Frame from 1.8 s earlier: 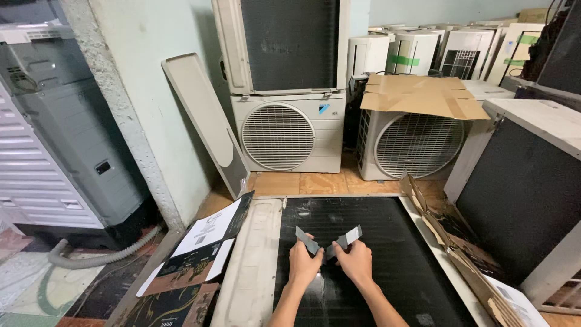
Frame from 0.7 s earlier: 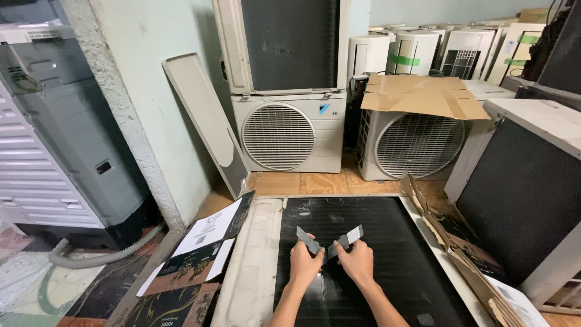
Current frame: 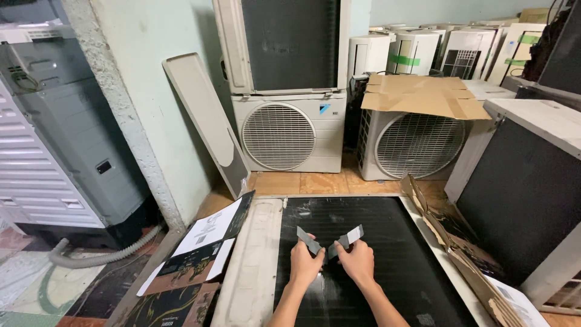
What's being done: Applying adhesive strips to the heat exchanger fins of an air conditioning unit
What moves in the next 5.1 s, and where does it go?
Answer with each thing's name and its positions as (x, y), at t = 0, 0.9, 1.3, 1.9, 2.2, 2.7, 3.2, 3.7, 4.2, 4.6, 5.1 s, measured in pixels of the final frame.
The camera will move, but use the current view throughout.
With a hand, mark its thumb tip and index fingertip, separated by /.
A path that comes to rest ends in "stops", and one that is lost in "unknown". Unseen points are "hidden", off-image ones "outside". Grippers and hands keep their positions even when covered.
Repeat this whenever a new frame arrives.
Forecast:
plain gray metal strip: (309, 242) (309, 242) (311, 242) (313, 243) (316, 241) (324, 240) (328, 240) (332, 241) stops
left hand: (323, 252)/(314, 240) (322, 253)/(314, 241) (323, 254)/(314, 237) (328, 256)/(316, 237) (330, 259)/(318, 235) (334, 260)/(326, 238) (329, 266)/(325, 233) (332, 268)/(332, 240) (338, 263)/(334, 242) stops
right hand: (338, 246)/(342, 250) (339, 246)/(345, 251) (336, 248)/(343, 250) (341, 244)/(346, 246) (341, 246)/(346, 245) (342, 243)/(346, 239) (341, 245)/(344, 245) (341, 246)/(345, 248) (343, 246)/(346, 238) (343, 247)/(349, 250) (345, 247)/(351, 248)

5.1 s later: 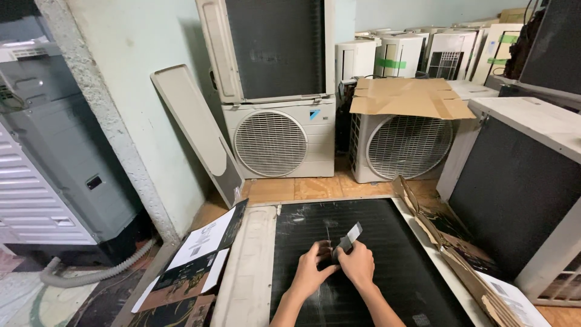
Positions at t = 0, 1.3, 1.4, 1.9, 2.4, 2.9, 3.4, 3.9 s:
plain gray metal strip: (330, 244) (336, 246) (337, 246) (338, 249) (339, 249) (340, 249) stops
left hand: (335, 270)/(331, 246) (340, 272)/(333, 245) (340, 273)/(334, 245) (341, 275)/(334, 248) (344, 276)/(336, 249) (344, 276)/(337, 249) (345, 278)/(339, 252) (348, 280)/(340, 254)

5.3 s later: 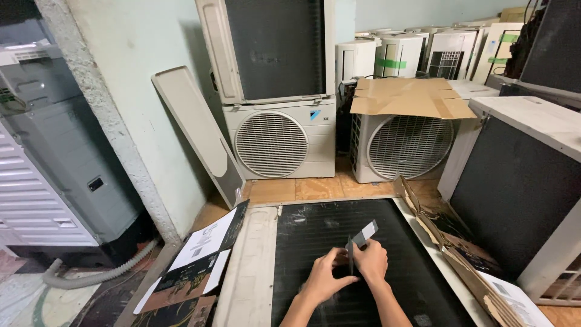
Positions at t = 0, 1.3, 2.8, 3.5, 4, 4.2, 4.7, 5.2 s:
plain gray metal strip: (350, 254) (323, 221) (299, 201) (294, 206) (291, 205) (290, 209) (291, 215) (289, 218)
gray metal strip with white tape: (362, 236) (386, 224) (359, 200) (340, 208) (330, 214) (327, 218) (323, 226) (320, 227)
left hand: (354, 282)/(347, 255) (338, 234)/(323, 214) (311, 198)/(305, 199) (310, 210)/(304, 203) (307, 211)/(299, 198) (305, 213)/(297, 200) (300, 213)/(298, 209) (293, 213)/(296, 211)
right hand: (354, 246)/(360, 251) (375, 225)/(374, 237) (348, 201)/(349, 193) (328, 212)/(328, 205) (319, 220)/(320, 213) (317, 224)/(317, 218) (313, 231)/(313, 226) (312, 233)/(310, 229)

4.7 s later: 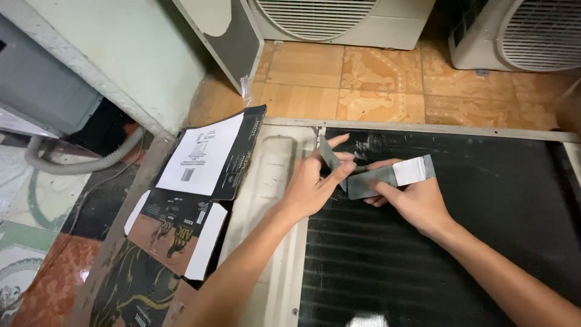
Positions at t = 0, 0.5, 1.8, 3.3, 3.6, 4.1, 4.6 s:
gray metal strip with white tape: (390, 177) (382, 176) (369, 172) (381, 175) (376, 174) (368, 169) (376, 176)
left hand: (354, 165)/(348, 144) (337, 158)/(342, 145) (348, 165)/(345, 140) stops
right hand: (370, 186)/(370, 172) (365, 185)/(362, 174) (354, 179)/(357, 193) (361, 183)/(354, 173) (357, 179)/(356, 185) (354, 175)/(374, 203) (359, 178)/(353, 176)

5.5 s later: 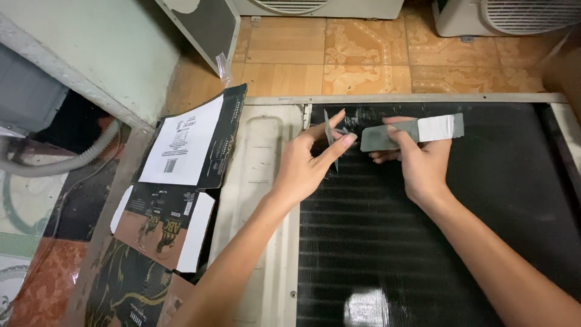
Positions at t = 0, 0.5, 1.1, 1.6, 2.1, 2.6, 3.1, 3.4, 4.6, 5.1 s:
gray metal strip with white tape: (412, 133) (383, 144) (375, 144) (377, 146) (366, 137) (373, 146) (384, 145) (412, 135) (380, 147) (369, 143)
left hand: (351, 140)/(348, 128) (351, 136)/(344, 115) (352, 137)/(345, 115) (351, 138)/(344, 114) (355, 139)/(346, 114) (350, 138)/(345, 114) (352, 137)/(347, 121) (348, 135)/(344, 129) (354, 140)/(343, 113) (356, 142)/(345, 112)
right hand: (394, 129)/(387, 123) (366, 148)/(360, 143) (357, 152)/(354, 146) (359, 148)/(353, 145) (347, 138)/(369, 166) (353, 148)/(347, 155) (365, 144)/(357, 141) (393, 130)/(386, 127) (363, 150)/(357, 147) (354, 144)/(373, 176)

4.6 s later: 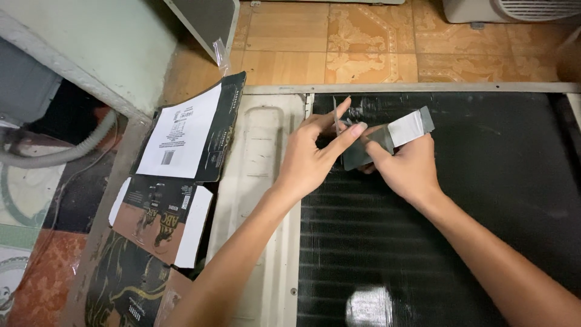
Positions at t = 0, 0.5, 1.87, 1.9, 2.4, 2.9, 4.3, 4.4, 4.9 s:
plain gray metal strip: (337, 125) (339, 123) (326, 120) (328, 120) (332, 124) (335, 125) (333, 123) (333, 122) (338, 125)
gray metal strip with white tape: (388, 138) (376, 134) (424, 127) (424, 127) (416, 129) (393, 133) (383, 134) (383, 134) (416, 118)
left hand: (361, 131)/(350, 102) (364, 133)/(352, 101) (350, 121)/(346, 124) (350, 122)/(347, 126) (354, 127)/(345, 141) (359, 127)/(351, 125) (355, 126)/(348, 97) (357, 124)/(351, 99) (361, 127)/(352, 103)
right hand: (370, 142)/(363, 138) (361, 135)/(380, 168) (405, 118)/(396, 115) (404, 118)/(395, 116) (395, 123)/(388, 121) (371, 134)/(365, 131) (364, 132)/(357, 135) (364, 134)/(356, 134) (382, 120)/(377, 114)

